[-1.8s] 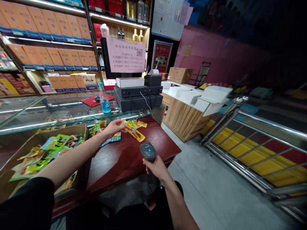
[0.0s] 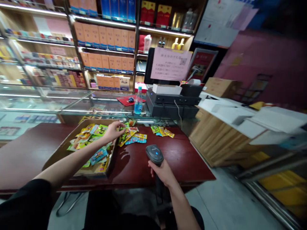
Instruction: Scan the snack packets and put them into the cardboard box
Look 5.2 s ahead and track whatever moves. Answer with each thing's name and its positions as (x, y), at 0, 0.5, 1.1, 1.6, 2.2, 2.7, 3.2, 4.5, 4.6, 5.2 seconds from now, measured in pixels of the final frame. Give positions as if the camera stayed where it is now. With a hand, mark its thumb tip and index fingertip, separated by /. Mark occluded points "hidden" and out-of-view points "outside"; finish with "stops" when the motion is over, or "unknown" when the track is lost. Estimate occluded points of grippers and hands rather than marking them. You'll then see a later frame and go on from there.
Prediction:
gray handheld barcode scanner: (154, 155) (179, 165) (172, 164) (173, 164) (147, 152) (142, 153) (176, 166) (171, 163) (169, 161) (150, 153)
long yellow sausage packet: hidden hidden (148, 139) (157, 145) (115, 131) (85, 155) stops
blue snack packet: (140, 137) (140, 137) (140, 137) (140, 137) (140, 137) (140, 137) (147, 146) (155, 142) (152, 141) (83, 137)
left hand: (125, 129)/(124, 128) (140, 137)/(143, 135) (149, 140)/(148, 138) (155, 145)/(156, 142) (121, 133)/(119, 130) (118, 135)/(118, 133) (146, 147)/(153, 146) (155, 142)/(151, 139) (153, 141)/(149, 139) (99, 124)/(94, 125)
right hand: (147, 161)/(150, 165) (171, 169)/(172, 175) (165, 170)/(167, 175) (166, 169)/(167, 173) (140, 160)/(143, 163) (136, 161)/(139, 163) (169, 171)/(171, 175) (163, 168)/(166, 172) (161, 167)/(164, 171) (144, 160)/(146, 164)

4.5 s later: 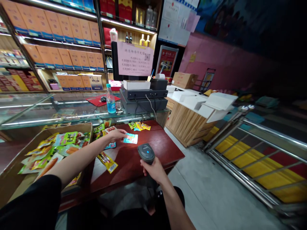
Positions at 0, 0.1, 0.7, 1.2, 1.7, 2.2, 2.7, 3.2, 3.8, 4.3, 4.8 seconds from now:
gray handheld barcode scanner: (146, 153) (144, 153) (127, 150) (131, 151) (132, 151) (130, 153) (130, 153) (125, 151) (128, 151) (133, 151) (136, 150)
long yellow snack packet: (107, 161) (107, 161) (107, 161) (107, 161) (107, 161) (107, 161) (107, 161) (107, 161) (109, 161) (122, 143) (121, 140)
blue snack packet: (130, 138) (127, 138) (36, 152) (36, 152) (36, 152) (36, 152) (36, 152) hidden hidden hidden hidden
blue snack packet: (110, 145) (110, 145) (110, 145) (110, 145) (115, 140) (115, 140) (115, 141) (41, 146) stops
left hand: (131, 138)/(128, 136) (128, 138)/(125, 136) (58, 132)/(53, 134) (108, 144)/(110, 141) (115, 141)/(113, 139) (114, 141)/(115, 139) (116, 141)/(115, 139) (60, 130)/(54, 130) (99, 160)/(106, 154) (117, 145)/(117, 141) (115, 143)/(115, 140)
right hand: (139, 160)/(143, 163) (137, 160)/(141, 163) (120, 158)/(124, 161) (125, 159)/(128, 160) (126, 159)/(129, 161) (124, 161)/(127, 163) (123, 162)/(127, 164) (118, 161)/(122, 163) (122, 160)/(126, 161) (127, 158)/(131, 161) (129, 157)/(132, 161)

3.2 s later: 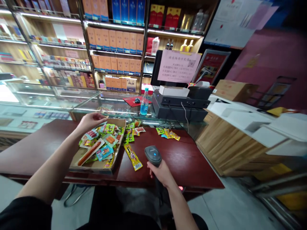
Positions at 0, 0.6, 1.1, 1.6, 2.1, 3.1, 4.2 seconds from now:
gray handheld barcode scanner: (153, 155) (156, 156) (161, 158) (164, 158) (164, 158) (159, 156) (160, 156)
long yellow snack packet: (133, 157) (134, 159) (148, 145) (147, 142) (147, 141) (108, 133) (108, 133)
left hand: (107, 121)/(103, 120) (127, 154)/(133, 152) (144, 146)/(144, 142) (143, 144)/(143, 140) (143, 143)/(143, 139) (137, 135)/(140, 130) (148, 138)/(144, 137)
right hand: (146, 162)/(149, 166) (149, 163)/(152, 165) (154, 163)/(157, 167) (156, 162)/(158, 167) (157, 163)/(159, 167) (152, 161)/(154, 166) (154, 160)/(156, 164)

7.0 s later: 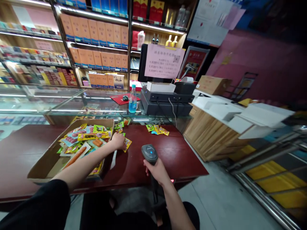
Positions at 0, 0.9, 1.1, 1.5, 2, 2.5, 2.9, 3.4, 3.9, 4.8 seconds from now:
gray handheld barcode scanner: (149, 153) (150, 158) (151, 158) (150, 154) (149, 153) (155, 156) (154, 156) (153, 157) (151, 157) (148, 150)
small yellow snack packet: (127, 144) (137, 145) (137, 145) (122, 132) (76, 145) stops
small green snack packet: hidden hidden hidden hidden hidden hidden hidden (131, 139) (137, 138) (111, 123)
left hand: (125, 149)/(123, 143) (136, 146)/(135, 143) (137, 146)/(135, 143) (122, 133)/(118, 131) (91, 128)/(87, 127) (126, 143)/(124, 139) (128, 141)/(129, 138) (131, 141)/(130, 136) (137, 139)/(133, 135) (111, 125)/(106, 123)

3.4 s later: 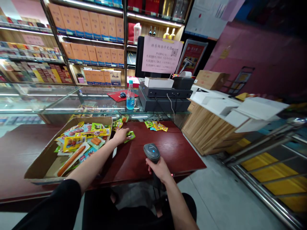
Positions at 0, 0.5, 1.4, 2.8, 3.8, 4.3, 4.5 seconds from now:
gray handheld barcode scanner: (152, 153) (149, 154) (147, 147) (142, 142) (140, 143) stops
small green snack packet: (130, 136) (135, 135) (108, 120) hidden hidden hidden hidden
small green snack packet: hidden (117, 140) (117, 140) (128, 130) (127, 129) (71, 125) (64, 124)
left hand: (130, 138)/(129, 134) (135, 135)/(131, 132) (108, 122)/(103, 120) (129, 133)/(126, 131) (129, 129)/(126, 127) (75, 122)/(70, 120) (75, 122)/(71, 121)
right hand: (145, 159)/(147, 163) (143, 161)/(146, 163) (140, 154)/(143, 157) (136, 149)/(139, 152) (134, 150)/(137, 153) stops

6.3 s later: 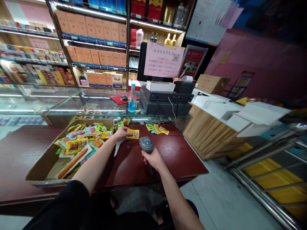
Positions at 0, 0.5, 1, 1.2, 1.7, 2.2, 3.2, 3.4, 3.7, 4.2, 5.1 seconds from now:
gray handheld barcode scanner: (146, 144) (147, 145) (146, 145) (141, 145) (139, 144) (153, 143) (150, 145) (150, 147) (150, 148) (145, 149) (147, 148)
small yellow snack packet: (133, 134) (134, 135) (123, 126) (96, 120) hidden hidden hidden hidden hidden hidden hidden
small green snack packet: hidden hidden hidden hidden hidden (126, 122) (136, 132) (136, 133) (137, 139) (136, 144) (138, 135)
left hand: (135, 135)/(131, 132) (135, 137)/(132, 133) (124, 128)/(120, 125) (98, 121)/(94, 120) (103, 124)/(100, 123) (127, 126)/(124, 123) (134, 137)/(133, 133) (134, 139)/(133, 133) (134, 142)/(136, 135) (132, 136)/(134, 133) (138, 136)/(136, 134)
right hand: (141, 152)/(143, 155) (142, 152)/(143, 155) (140, 152)/(142, 155) (135, 152)/(138, 156) (133, 152)/(136, 155) (148, 149)/(150, 151) (145, 152)/(147, 155) (145, 154)/(146, 157) (145, 155)/(146, 158) (140, 155)/(142, 158) (141, 155)/(143, 158)

